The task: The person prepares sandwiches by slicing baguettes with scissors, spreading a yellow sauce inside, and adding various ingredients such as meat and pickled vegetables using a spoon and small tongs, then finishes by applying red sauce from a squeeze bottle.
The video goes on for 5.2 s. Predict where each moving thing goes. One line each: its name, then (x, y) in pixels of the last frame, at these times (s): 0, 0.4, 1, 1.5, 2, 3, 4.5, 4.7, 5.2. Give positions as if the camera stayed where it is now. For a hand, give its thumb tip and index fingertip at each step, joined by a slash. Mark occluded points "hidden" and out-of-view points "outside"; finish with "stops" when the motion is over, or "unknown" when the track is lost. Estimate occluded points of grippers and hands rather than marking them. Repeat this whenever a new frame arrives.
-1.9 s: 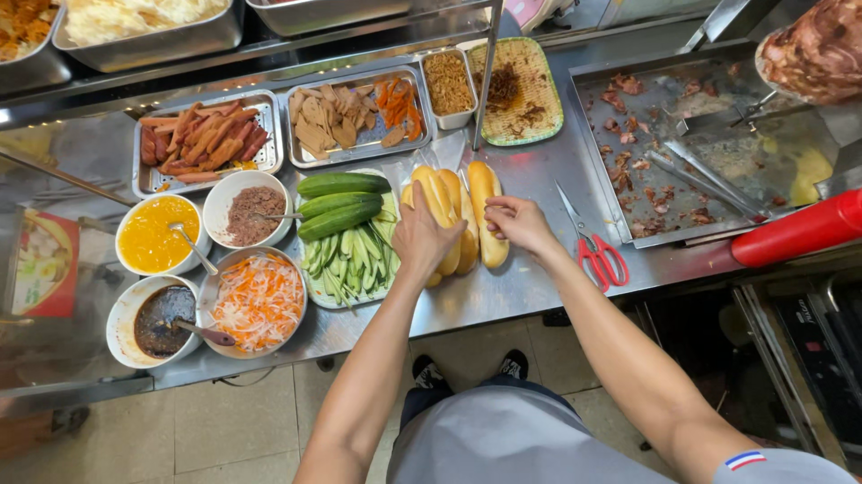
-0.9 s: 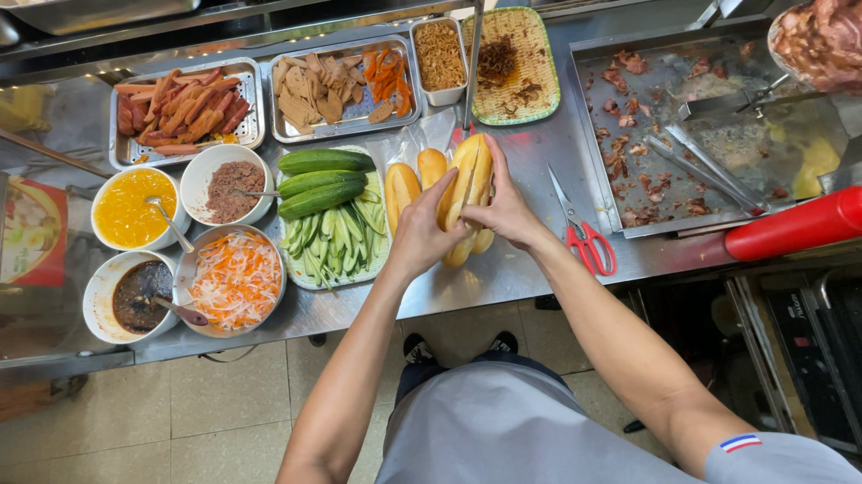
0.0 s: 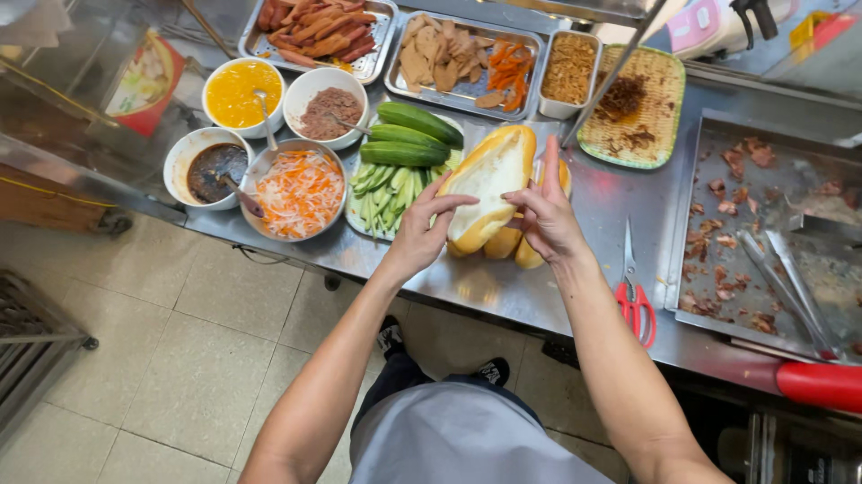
baguette: (486, 188) (282, 147) (128, 150) (123, 150) (129, 158) (146, 134) (147, 120) (162, 119) (188, 111)
metal spoon for yellow sauce: (265, 118) (265, 118) (265, 118) (229, 97) (243, 122) (185, 118) (164, 80) stops
metal spoon for pâté: (350, 124) (350, 124) (350, 124) (350, 124) (350, 124) (350, 124) (350, 124) (330, 123) (295, 116)
left hand: (457, 212)/(474, 188) (317, 210)/(285, 142) (191, 202)/(124, 149) (191, 200)/(112, 147) (192, 205)/(114, 152) (209, 191)/(140, 123) (186, 168)/(143, 114) (181, 165)/(158, 112) (220, 161)/(184, 104)
right hand: (512, 196)/(552, 140) (338, 159)/(378, 94) (276, 148)/(271, 124) (247, 101)/(245, 95) (265, 114)/(263, 117) (234, 135)/(226, 129) (262, 135)/(263, 104) (346, 141)/(357, 105) (316, 124)/(314, 120)

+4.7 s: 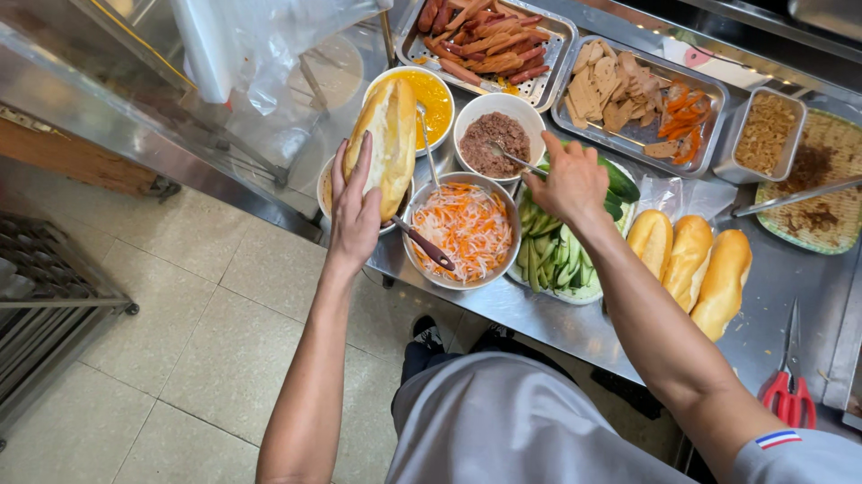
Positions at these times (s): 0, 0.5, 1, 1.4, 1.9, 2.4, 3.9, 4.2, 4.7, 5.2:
baguette: (385, 148) (415, 145) (416, 141) (419, 147) (415, 150) (443, 133) (464, 143) (451, 145) (431, 121) (488, 131)
metal spoon for pâté: (519, 160) (498, 152) (512, 167) (520, 163) (516, 165) (488, 157) (539, 111) (524, 127) (503, 179) hidden
left hand: (373, 190)/(366, 133) (412, 191)/(396, 128) (410, 187)/(398, 125) (424, 198)/(402, 126) (422, 202)/(400, 129) (441, 192)/(433, 109) (430, 201)/(464, 132) (435, 205)/(446, 125) (429, 184)/(414, 97) (466, 178)/(471, 112)
right hand: (525, 179)/(542, 141) (508, 162)/(502, 154) (528, 174)/(521, 169) (551, 161)/(535, 161) (538, 166)/(524, 165) (495, 194)/(486, 175) (574, 93)/(557, 97) (548, 146)/(538, 138) (539, 222)/(531, 207) (538, 180)/(545, 154)

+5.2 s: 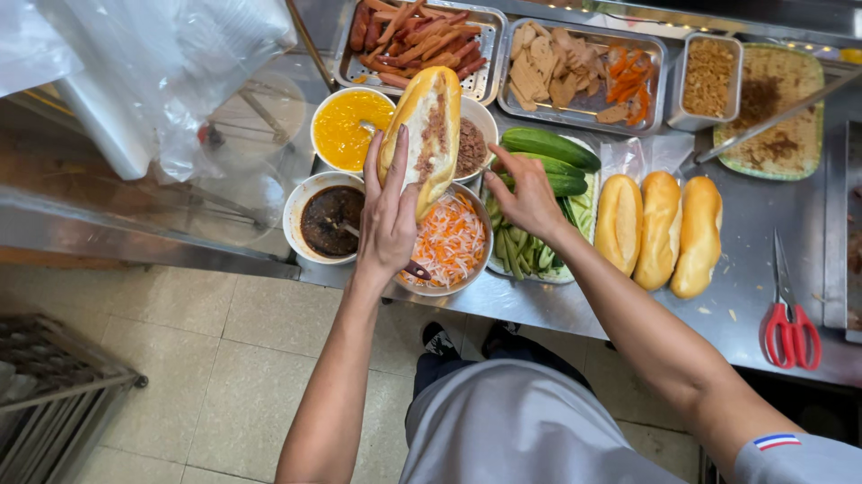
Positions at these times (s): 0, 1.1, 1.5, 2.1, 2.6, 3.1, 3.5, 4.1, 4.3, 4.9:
baguette: (424, 140) (843, 255) (833, 255) (817, 256) (831, 262) outside outside outside outside hidden
left hand: (416, 189)/(402, 126) (800, 297)/(833, 230) (803, 303)/(819, 230) (800, 318)/(805, 235) (809, 322)/(817, 237) outside outside outside outside outside
right hand: (493, 172)/(493, 145) outside outside outside outside outside outside outside outside outside

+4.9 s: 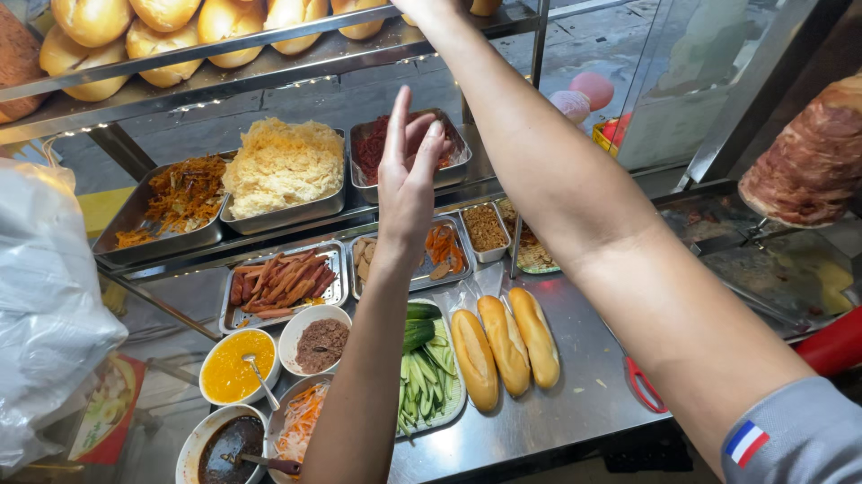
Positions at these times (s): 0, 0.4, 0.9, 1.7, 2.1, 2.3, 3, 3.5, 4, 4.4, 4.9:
baguette: (535, 336) (535, 336) (537, 330) (571, 318) (583, 322) (584, 331) (574, 335) (542, 335) (512, 335) stops
baguette: (504, 346) (504, 346) (504, 346) (504, 346) (504, 346) (504, 346) (504, 346) (518, 346) (396, 365) (331, 386) (295, 374)
left hand: (435, 127)/(402, 88) (479, 245)/(480, 231) (564, 357)/(527, 320) (570, 354)/(550, 310) (586, 348)/(565, 310) (563, 343)/(554, 310) (581, 360)/(568, 307) (530, 381)/(516, 317) (382, 402)/(361, 335) (285, 433)/(271, 356) (267, 428)/(272, 392)
right hand: (422, 9)/(437, 9) (484, 144)/(488, 132) (548, 334)/(542, 337) (577, 337)/(592, 274) (586, 340)/(600, 277) (603, 338)/(606, 282) (595, 347)/(585, 298) (537, 366)/(524, 318) (402, 394)/(377, 326) (343, 408)/(306, 338) (297, 394)/(274, 332)

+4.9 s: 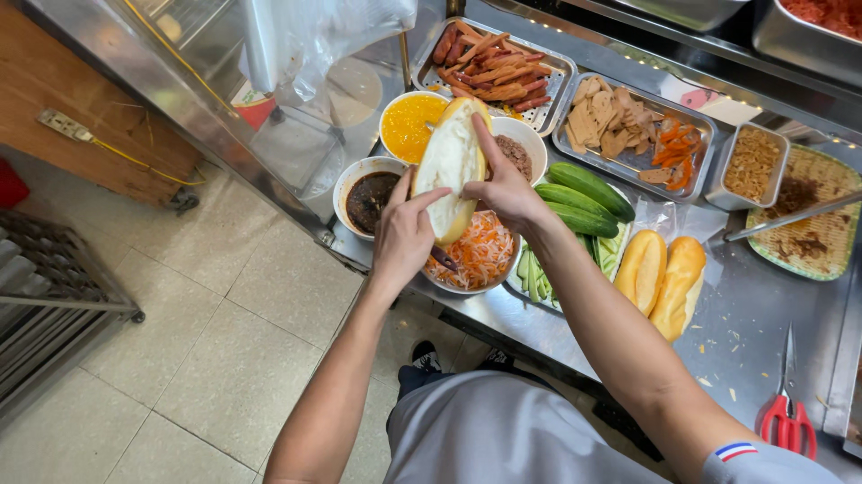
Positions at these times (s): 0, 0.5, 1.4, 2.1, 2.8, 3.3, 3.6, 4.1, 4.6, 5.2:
baguette: (450, 168) (393, 177) (373, 184) (371, 182) (398, 151) (393, 169) (377, 180) (373, 184) (385, 151) (405, 160)
metal spoon for yellow sauce: hidden hidden (448, 124) (451, 152) (441, 210) (468, 116) (435, 149) (447, 147) (411, 211) (442, 139)
left hand: (423, 208)/(444, 178) (393, 214)/(371, 169) (386, 230)/(332, 169) (386, 226)/(331, 167) (412, 211)/(371, 135) (408, 226)/(369, 154) (396, 235)/(342, 162) (390, 237)/(340, 165) (398, 215)/(355, 137) (417, 214)/(369, 144)
right hand: (464, 196)/(473, 117) (409, 189)/(416, 123) (457, 134)/(456, 126) (481, 144)/(471, 148) (474, 224)/(461, 217) (496, 124)/(485, 120) (459, 153)/(453, 148) (485, 141)/(474, 145) (473, 243)/(458, 234) (499, 194)/(511, 162)

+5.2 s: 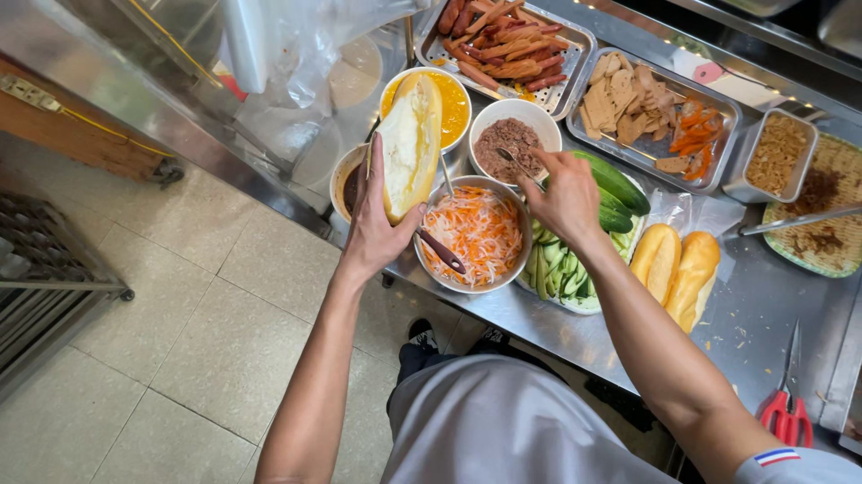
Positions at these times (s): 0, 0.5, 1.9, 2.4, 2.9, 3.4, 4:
baguette: (409, 147) (445, 151) (468, 121) (477, 153) (484, 150) (457, 124) (463, 129)
metal spoon for pâté: (520, 167) (538, 160) (502, 194) (562, 107) (562, 111) (496, 206) (539, 152)
left hand: (424, 209)/(374, 135) (453, 209)/(411, 133) (470, 193)/(441, 99) (467, 229)/(455, 138) (476, 224)/(458, 131) (462, 193)/(428, 99) (460, 206)/(445, 123)
right hand: (510, 186)/(523, 152) (536, 162)/(532, 153) (546, 235)/(535, 222) (598, 102)/(584, 103) (592, 116)/(580, 111) (516, 251)/(510, 234) (575, 164)/(562, 158)

